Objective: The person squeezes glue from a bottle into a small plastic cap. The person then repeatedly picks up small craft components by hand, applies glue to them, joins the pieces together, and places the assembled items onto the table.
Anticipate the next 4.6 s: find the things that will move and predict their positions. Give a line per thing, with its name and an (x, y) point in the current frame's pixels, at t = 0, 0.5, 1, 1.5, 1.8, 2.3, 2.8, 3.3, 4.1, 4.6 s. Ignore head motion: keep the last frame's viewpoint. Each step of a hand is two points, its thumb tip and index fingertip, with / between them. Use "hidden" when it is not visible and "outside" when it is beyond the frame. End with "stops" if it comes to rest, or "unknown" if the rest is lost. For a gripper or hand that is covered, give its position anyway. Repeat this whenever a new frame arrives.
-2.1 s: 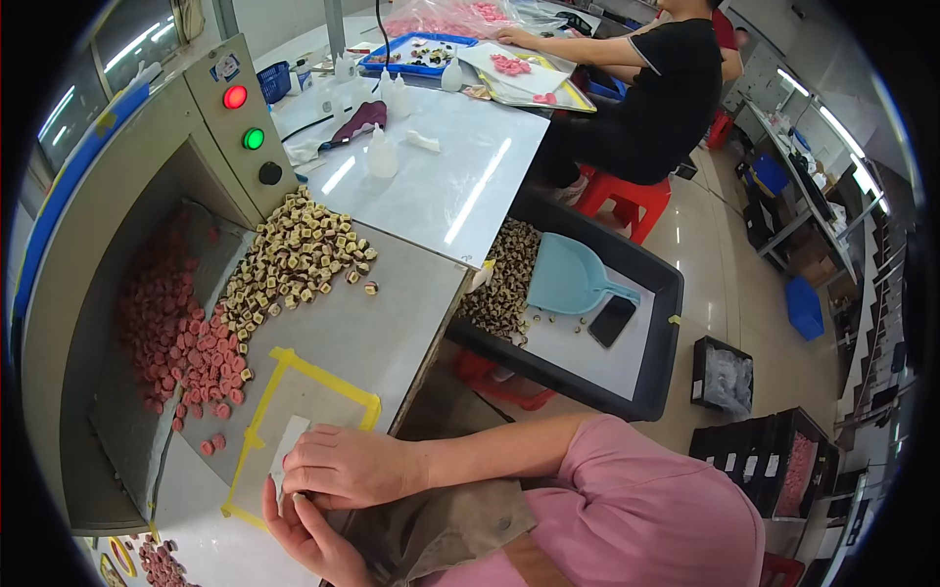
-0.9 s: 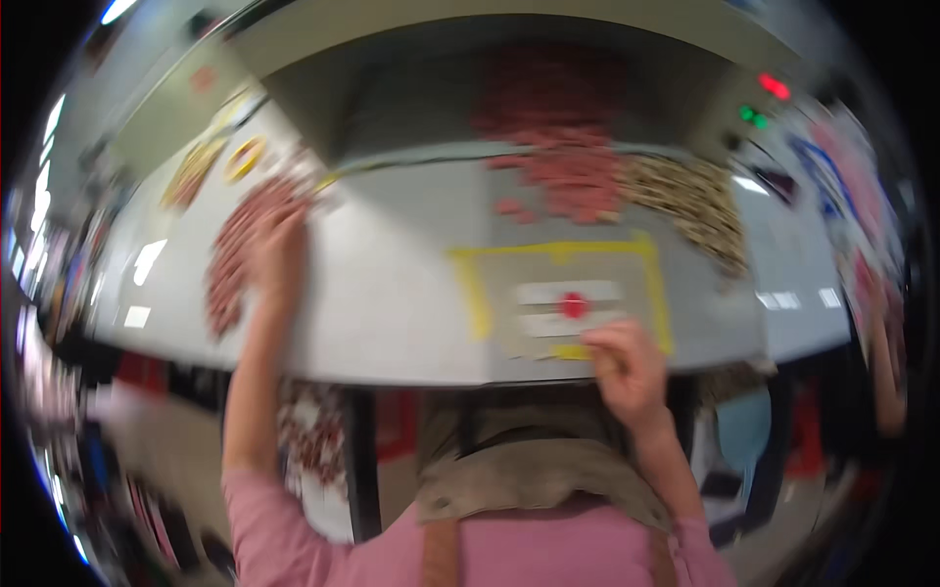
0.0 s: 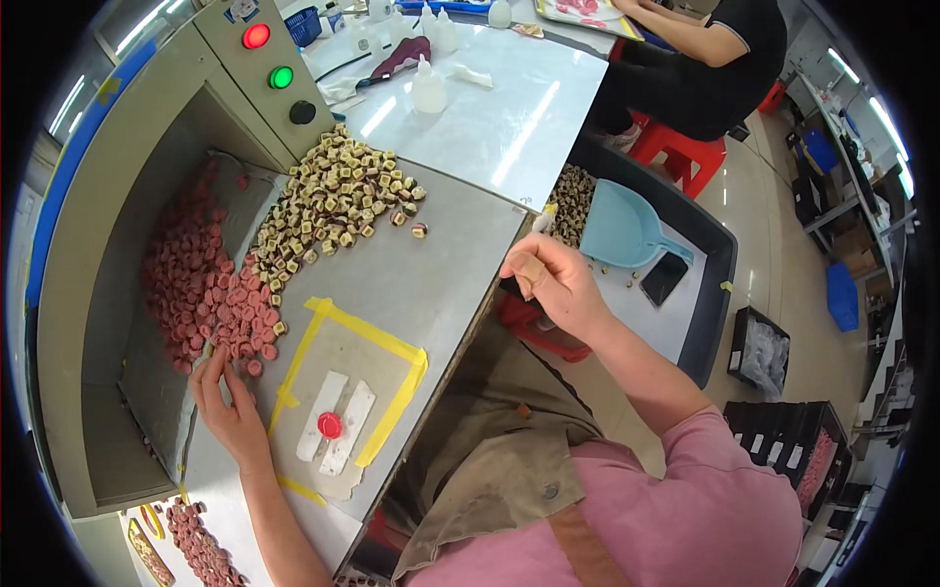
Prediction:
translucent glue bottle: (427, 88) (427, 88) (427, 88) (427, 88) (427, 88) (427, 88) (406, 82) (401, 80) (403, 80) (355, 243)
right hand: (513, 254)/(510, 274) (475, 252)/(470, 268) (478, 230)/(468, 236) (485, 231)/(474, 234) (487, 214)/(479, 221) (439, 149)/(451, 114) (392, 109)/(421, 77) (384, 100)/(415, 93) (384, 100)/(404, 92) (359, 284)/(350, 233)

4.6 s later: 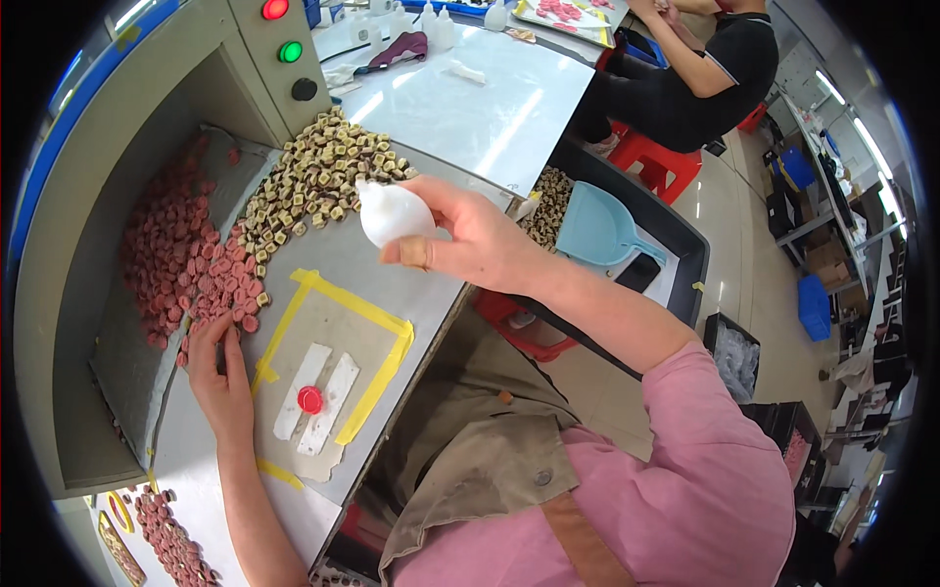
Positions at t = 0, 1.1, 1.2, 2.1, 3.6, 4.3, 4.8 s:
translucent glue bottle: (394, 214) (355, 381) (354, 382) (367, 283) (393, 99) stops
cream and brown craft piece: hidden hidden hidden hidden hidden (404, 235) (353, 333)
left hand: (227, 335)/(228, 318) (234, 347)/(229, 330) (233, 348)/(228, 332) (236, 347)/(234, 330) (239, 354)/(235, 335) (252, 386)/(244, 369) (244, 439)/(238, 426)
right hand: (388, 257)/(378, 208) (382, 401)/(356, 361) (380, 400)/(355, 362) (374, 319)/(366, 270) (334, 245)/(331, 213) (411, 246)/(400, 228) (365, 328)/(350, 320)

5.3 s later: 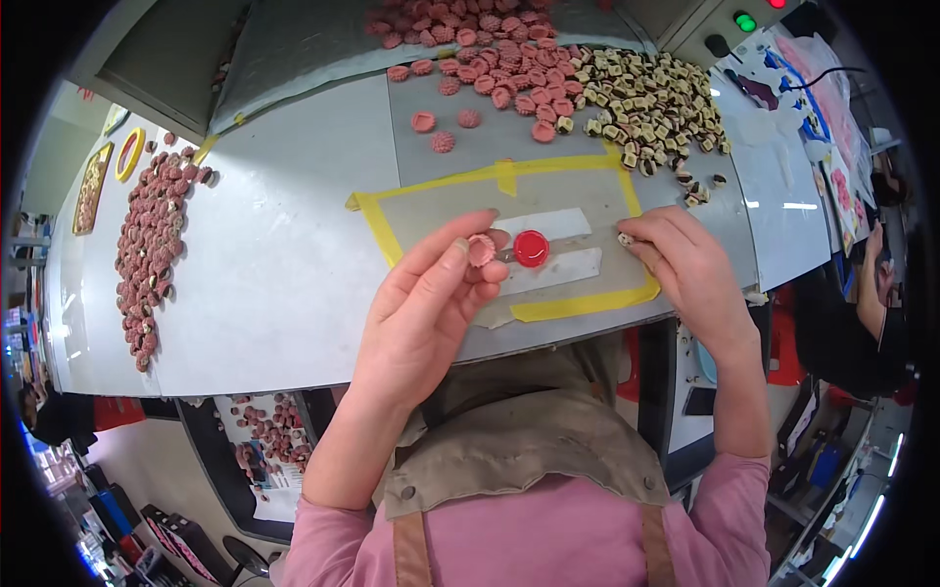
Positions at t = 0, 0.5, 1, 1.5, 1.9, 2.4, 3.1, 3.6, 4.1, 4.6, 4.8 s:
cream and brown craft piece: (624, 238) (554, 251) (541, 241) (511, 281) (520, 297) (433, 260) hidden hidden hidden hidden hidden
pink berry-shaped craft cap: (479, 249) (493, 265) (497, 259) (499, 277) (507, 294) hidden hidden hidden hidden hidden hidden
cream and brown craft piece: hidden hidden hidden hidden hidden hidden hidden (696, 171) (657, 201) (660, 208) (658, 210)
left hand: (455, 247)/(482, 215) (482, 278)/(492, 231) (484, 279)/(495, 235) (485, 295)/(496, 254) (515, 314)/(491, 227) (424, 262)/(427, 227) (357, 119)/(360, 75) (475, 106)/(473, 86) (460, 93)/(468, 76) stops
right hand: (640, 249)/(633, 230) (576, 261)/(566, 235) (552, 259)/(547, 236) (511, 305)/(518, 269) (502, 312)/(511, 271) (562, 298)/(582, 267) (672, 170)/(684, 155) (688, 174)/(702, 163) (649, 219)/(664, 197) stops

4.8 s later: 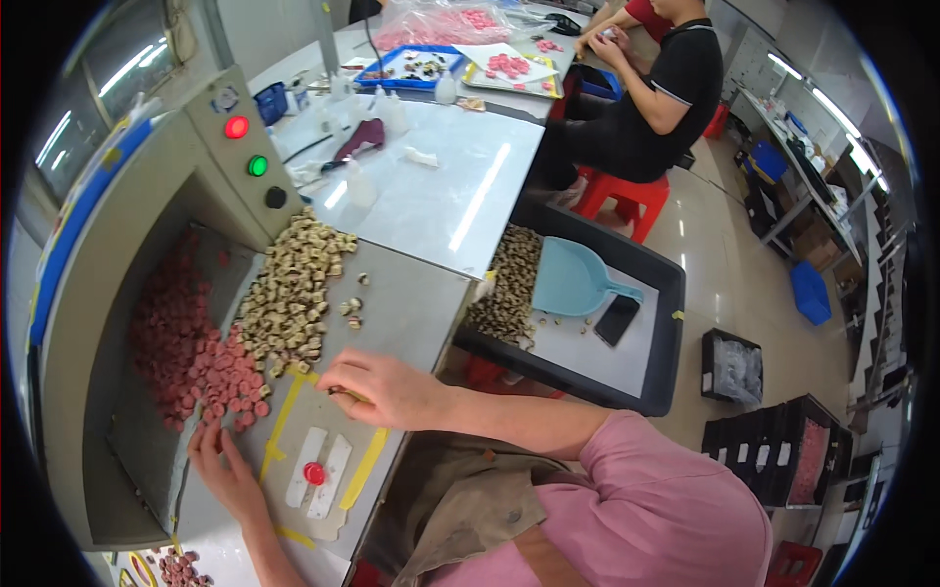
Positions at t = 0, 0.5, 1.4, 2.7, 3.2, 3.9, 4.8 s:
cream and brown craft piece: (332, 390) (325, 396) (327, 387) hidden hidden (329, 441) (300, 493)
pink berry-shaped craft cap: hidden hidden (238, 475) (238, 475) (232, 485) (287, 505) (315, 484)
left hand: (219, 438)/(213, 423) (212, 442)/(205, 426) (203, 444)/(200, 425) (200, 441)/(188, 426) (228, 516)/(220, 488) (268, 535)/(257, 507) (293, 517)/(290, 493)
right hand: (339, 398)/(325, 385) (339, 404)/(323, 394) (338, 394)/(319, 383) (364, 409)/(327, 395) (368, 405)/(352, 397) (341, 439)/(324, 437) (309, 493)/(292, 487)

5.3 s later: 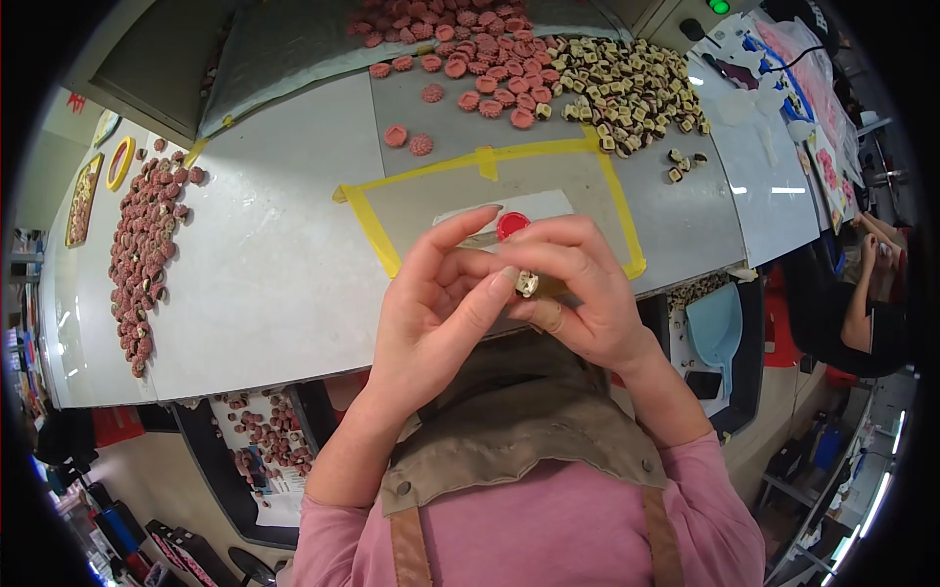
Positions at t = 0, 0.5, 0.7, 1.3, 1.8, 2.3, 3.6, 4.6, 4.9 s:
cream and brown craft piece: hidden hidden hidden (666, 191) (620, 206) hidden (512, 253) (483, 285) hidden
pink berry-shaped craft cap: (395, 136) (395, 136) (395, 136) (379, 159) (362, 182) (465, 245) (496, 246) (477, 274) hidden
left hand: (502, 280)/(490, 216) (523, 298)/(496, 223) (359, 240)/(360, 210) (377, 142)/(382, 119) (361, 184)/(366, 174) (462, 242)/(470, 200) (492, 269)/(499, 229) (482, 303)/(476, 253) (214, 217)/(206, 195)
right hand: (513, 300)/(520, 247) (525, 294)/(529, 262) (644, 220)/(658, 184) (656, 200)/(663, 179) (613, 225)/(622, 202) (644, 243)/(640, 223) (528, 269)/(526, 239) (549, 294)/(559, 242) (627, 167)/(630, 143)

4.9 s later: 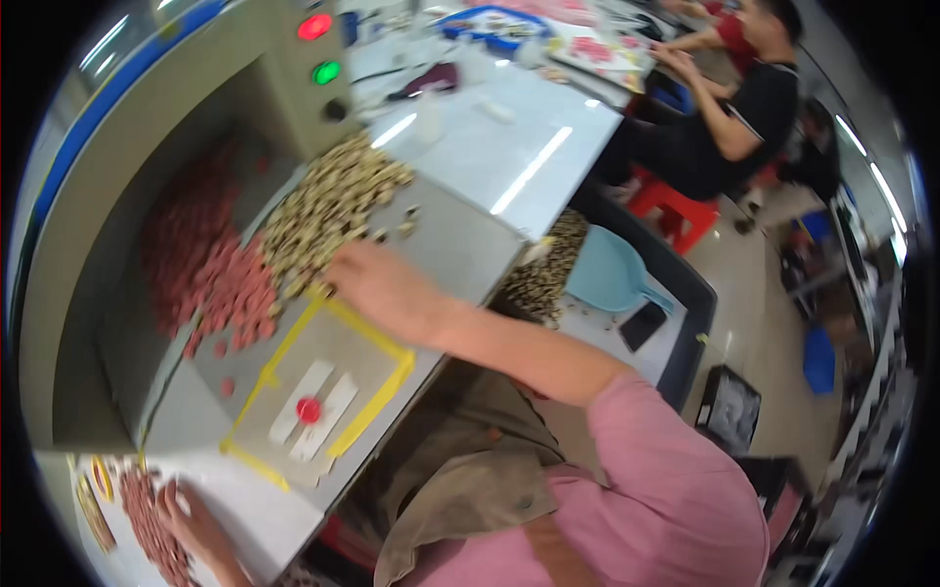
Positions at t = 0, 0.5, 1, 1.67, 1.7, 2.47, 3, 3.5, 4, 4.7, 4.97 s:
cream and brown craft piece: hidden hidden (365, 335) (336, 375) (335, 377) (306, 419) (299, 423) (316, 426) (300, 424) (409, 447) (422, 446)
pink berry-shaped craft cap: (228, 351) (225, 353) (221, 355) (225, 420) (235, 421) (276, 448) (286, 445) hidden hidden hidden hidden
left hand: (182, 494)/(168, 484) (242, 353)/(235, 332) (222, 363)/(217, 345) (221, 440)/(210, 407) (234, 448)/(223, 412) (268, 463)/(257, 430) (280, 461)/(278, 434) (310, 442)/(303, 421) (308, 429)/(279, 405) (414, 455)/(397, 429) (424, 456)/(404, 428)
right hand: (349, 296)/(335, 280) (354, 355)/(345, 342) (370, 348)/(370, 333) (384, 347)/(373, 336) (388, 342)/(377, 331) (322, 417)/(303, 410) (307, 427)/(293, 414) (319, 437)/(303, 419) (324, 438)/(323, 424) (721, 326)/(734, 322) (722, 390)/(730, 395)

